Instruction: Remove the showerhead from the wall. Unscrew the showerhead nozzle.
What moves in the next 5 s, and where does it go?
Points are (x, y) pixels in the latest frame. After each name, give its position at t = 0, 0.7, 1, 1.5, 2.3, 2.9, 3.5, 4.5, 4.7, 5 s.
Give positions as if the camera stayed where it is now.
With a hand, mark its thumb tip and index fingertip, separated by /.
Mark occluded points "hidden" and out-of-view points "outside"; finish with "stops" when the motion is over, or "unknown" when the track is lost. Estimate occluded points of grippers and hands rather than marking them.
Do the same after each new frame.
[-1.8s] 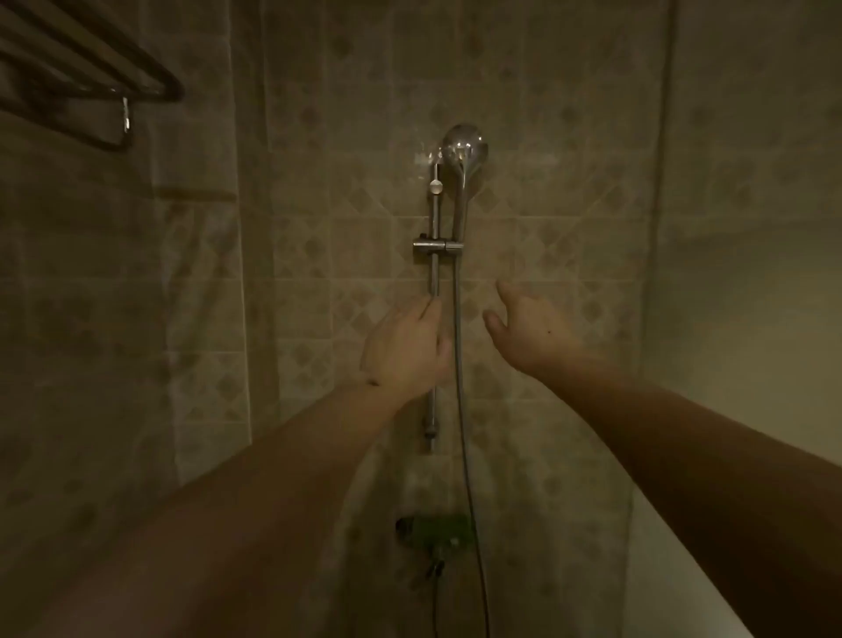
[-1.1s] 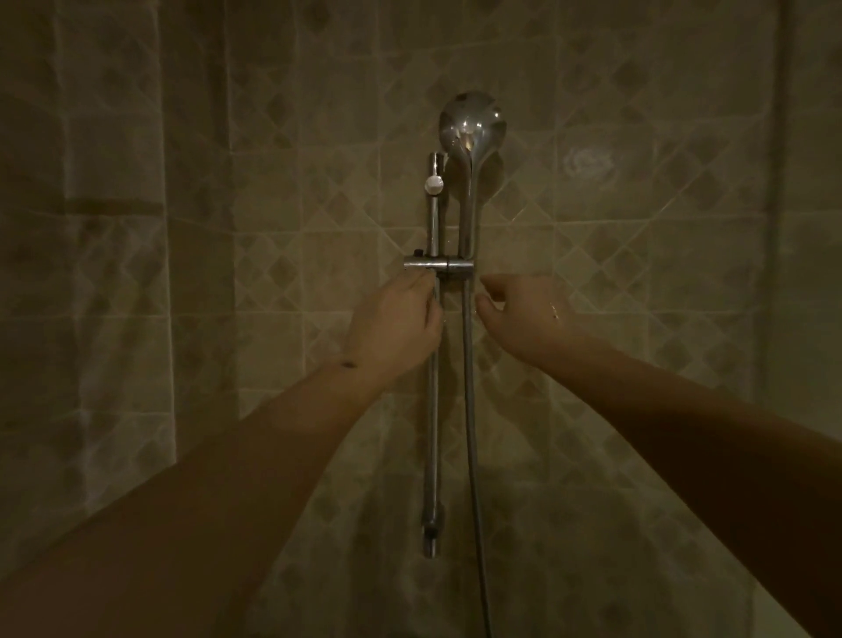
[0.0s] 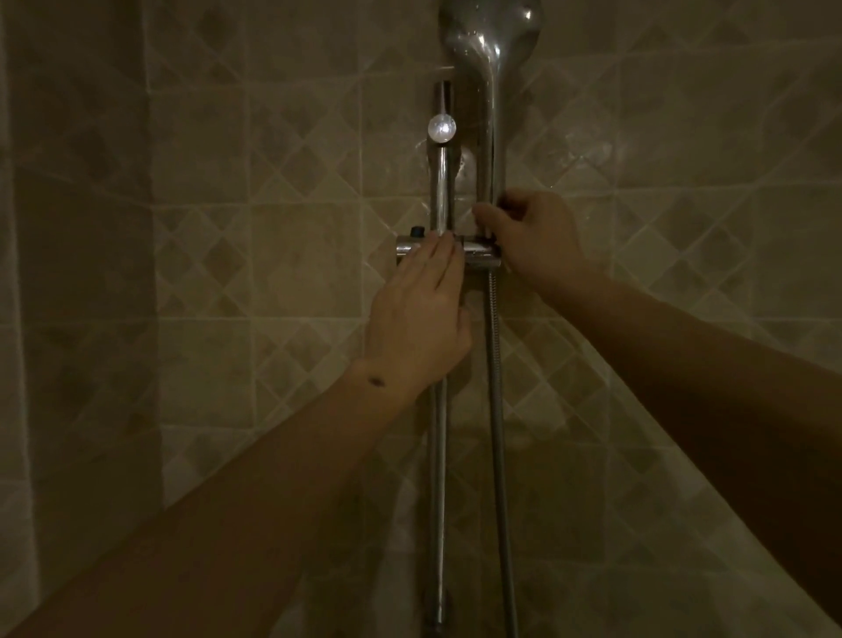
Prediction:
chrome handheld showerhead: (491, 59) (503, 180) (389, 459) outside outside hidden outside outside outside outside
flexible metal shower hose: (500, 454) (563, 546) outside outside outside hidden outside hidden outside outside
left hand: (456, 306)/(448, 248) (505, 301)/(506, 281) (412, 498)/(410, 467) outside outside outside outside outside outside outside
right hand: (481, 202)/(479, 220) (516, 326)/(504, 330) (454, 583)/(438, 550) outside outside unknown

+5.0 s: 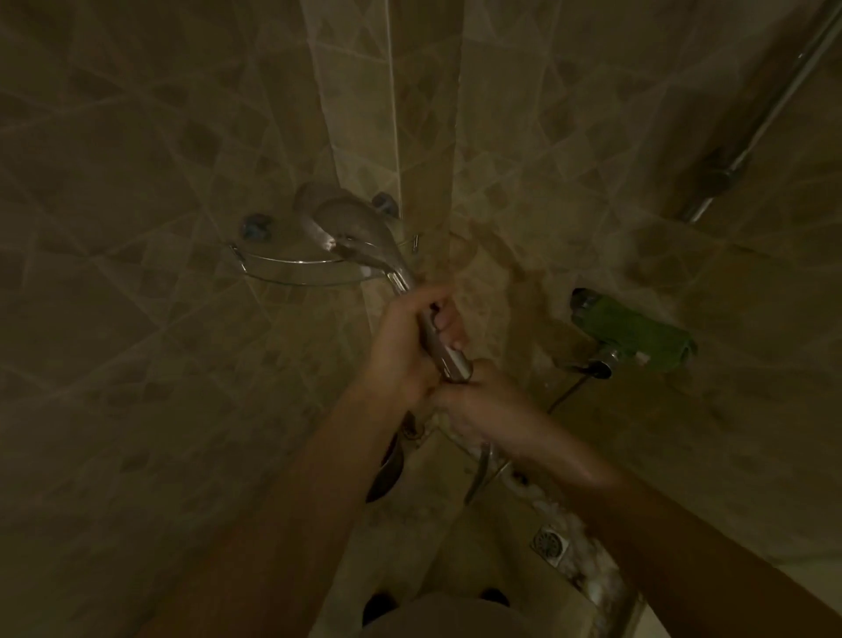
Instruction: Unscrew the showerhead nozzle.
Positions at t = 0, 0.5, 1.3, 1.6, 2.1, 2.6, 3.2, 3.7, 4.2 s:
chrome handheld showerhead: (372, 250) (362, 274) (409, 260) (379, 255) (377, 281) (411, 233) (357, 284) (384, 241) (404, 250)
flexible metal shower hose: (474, 496) (493, 532) (482, 536) (494, 526) (508, 556) (483, 518) (514, 533) (486, 530) (507, 529)
left hand: (460, 289)/(439, 310) (445, 305)/(426, 322) (468, 293)/(442, 329) (464, 299)/(460, 307) (447, 300)/(440, 322) (474, 262)/(458, 311) (438, 278)/(434, 317) (450, 276)/(444, 305) (468, 277)/(457, 321)
right hand: (428, 397)/(441, 408) (437, 409)/(447, 417) (438, 427)/(465, 419) (443, 409)/(461, 423) (454, 398)/(458, 414) (441, 397)/(450, 405) (455, 384)/(457, 393) (443, 390)/(453, 403) (445, 420)/(475, 413)

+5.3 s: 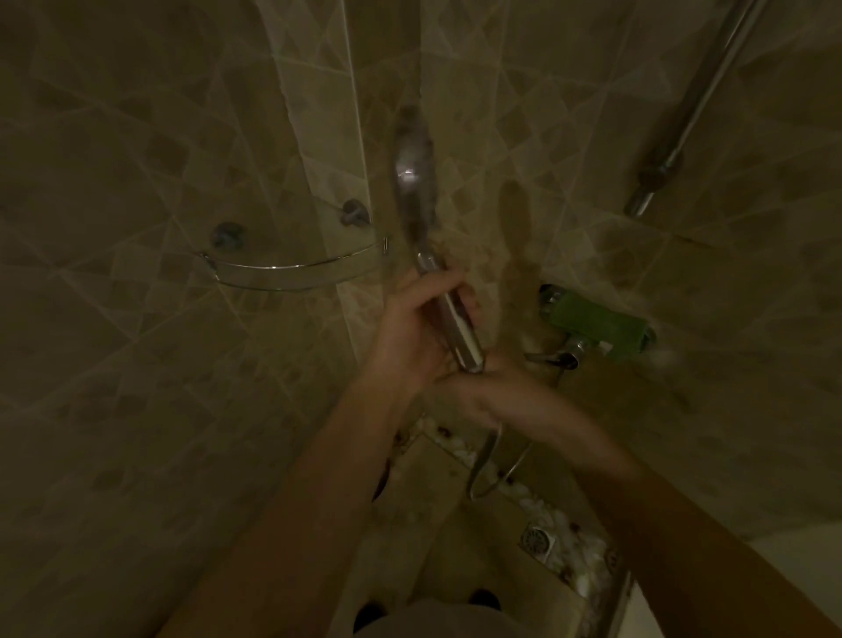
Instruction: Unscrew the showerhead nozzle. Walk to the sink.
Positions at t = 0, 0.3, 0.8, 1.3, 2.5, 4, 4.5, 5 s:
chrome handheld showerhead: (418, 217) (405, 222) (378, 243) (339, 289) (337, 255) outside outside outside
flexible metal shower hose: (472, 491) (481, 528) (488, 489) (474, 515) (513, 508) (818, 192) outside outside
left hand: (473, 281)/(462, 284) (464, 259)/(446, 299) (472, 290)/(462, 301) (421, 298)/(410, 323) (412, 287)/(394, 319) outside outside outside
right hand: (434, 384)/(458, 393) (426, 392)/(451, 407) (438, 403)/(455, 406) (448, 380)/(450, 386) (482, 392)/(495, 409) outside unknown

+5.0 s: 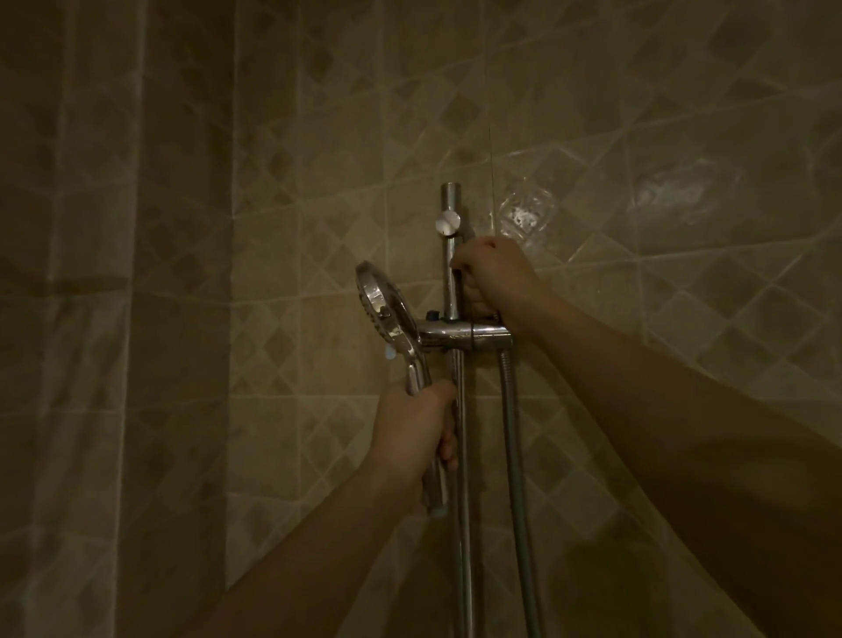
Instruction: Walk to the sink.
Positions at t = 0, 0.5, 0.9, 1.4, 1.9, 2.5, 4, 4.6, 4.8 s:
chrome handheld showerhead: (399, 332) (395, 361) outside outside hidden hidden hidden hidden hidden
flexible metal shower hose: (517, 487) (532, 514) outside outside outside hidden hidden hidden hidden
left hand: (454, 393)/(452, 414) (442, 433)/(437, 460) outside unknown
right hand: (457, 264)/(469, 267) (458, 273)/(464, 293) (365, 585)/(390, 626) outside unknown

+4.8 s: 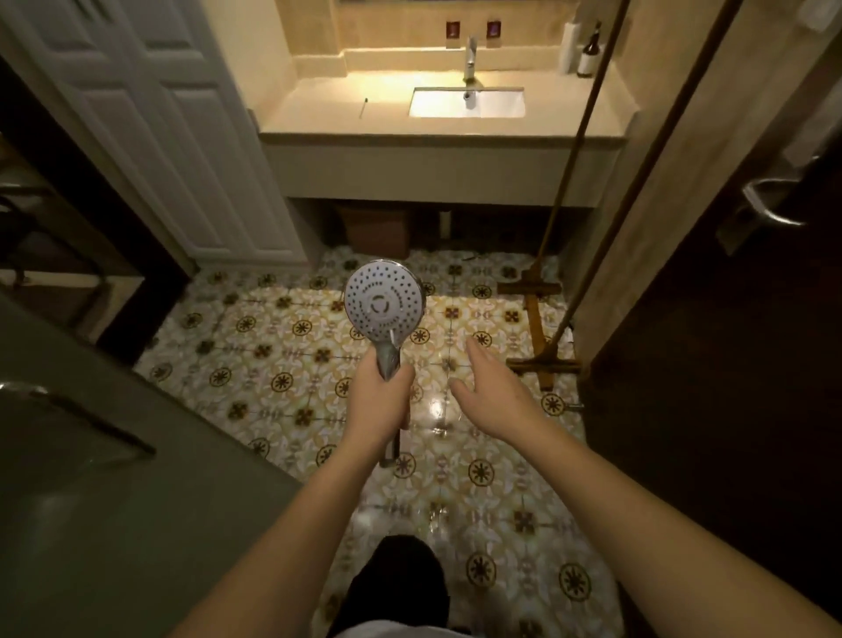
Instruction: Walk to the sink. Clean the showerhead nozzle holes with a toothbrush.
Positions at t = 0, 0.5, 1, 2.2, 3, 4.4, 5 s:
chrome handheld showerhead: (385, 326) (399, 176) (386, 119) (333, 84) (338, 88) (358, 82) (360, 76)
slim white toothbrush: (363, 108) (363, 108) (363, 108) (363, 108) (368, 86) (370, 73) (378, 64)
left hand: (407, 368)/(398, 372) (414, 201)/(408, 201) (400, 138)/(396, 138) (339, 95)/(338, 94) (339, 98)/(338, 96) (355, 89)/(355, 91) (358, 81)/(357, 87)
right hand: (448, 374)/(470, 331) (443, 215)/(446, 198) (425, 144)/(424, 136) (363, 103)/(369, 110) (369, 90)/(371, 92) (377, 72)/(369, 67) (384, 63)/(377, 59)

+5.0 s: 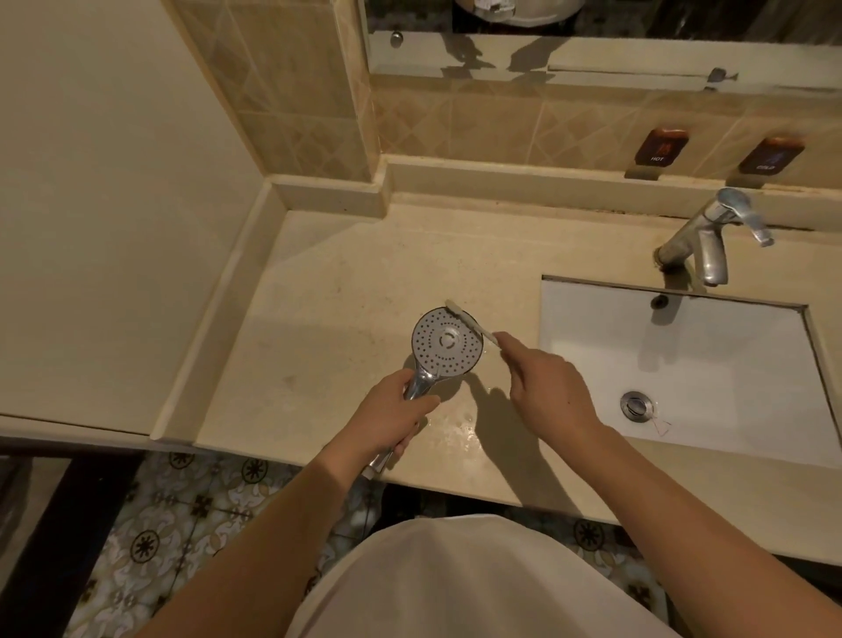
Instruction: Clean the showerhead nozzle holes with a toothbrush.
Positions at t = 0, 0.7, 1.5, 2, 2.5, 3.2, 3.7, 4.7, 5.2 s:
slim white toothbrush: (489, 337) (492, 338) (462, 373) (473, 361) (487, 348) (503, 337) (484, 341) (461, 362) (483, 342)
left hand: (435, 394)/(429, 393) (442, 394)/(432, 397) (430, 395)/(423, 403) (414, 396)/(419, 382) (423, 396)/(427, 384) (442, 396)/(435, 388) (443, 398)/(436, 388) (428, 412)/(432, 401) (424, 412)/(431, 401)
right hand: (512, 359)/(491, 339) (515, 362)/(499, 350) (486, 397)/(468, 373) (505, 375)/(479, 350) (514, 373)/(492, 354) (523, 359)/(506, 343) (504, 361)/(490, 350) (482, 374)/(469, 365) (505, 365)/(491, 348)

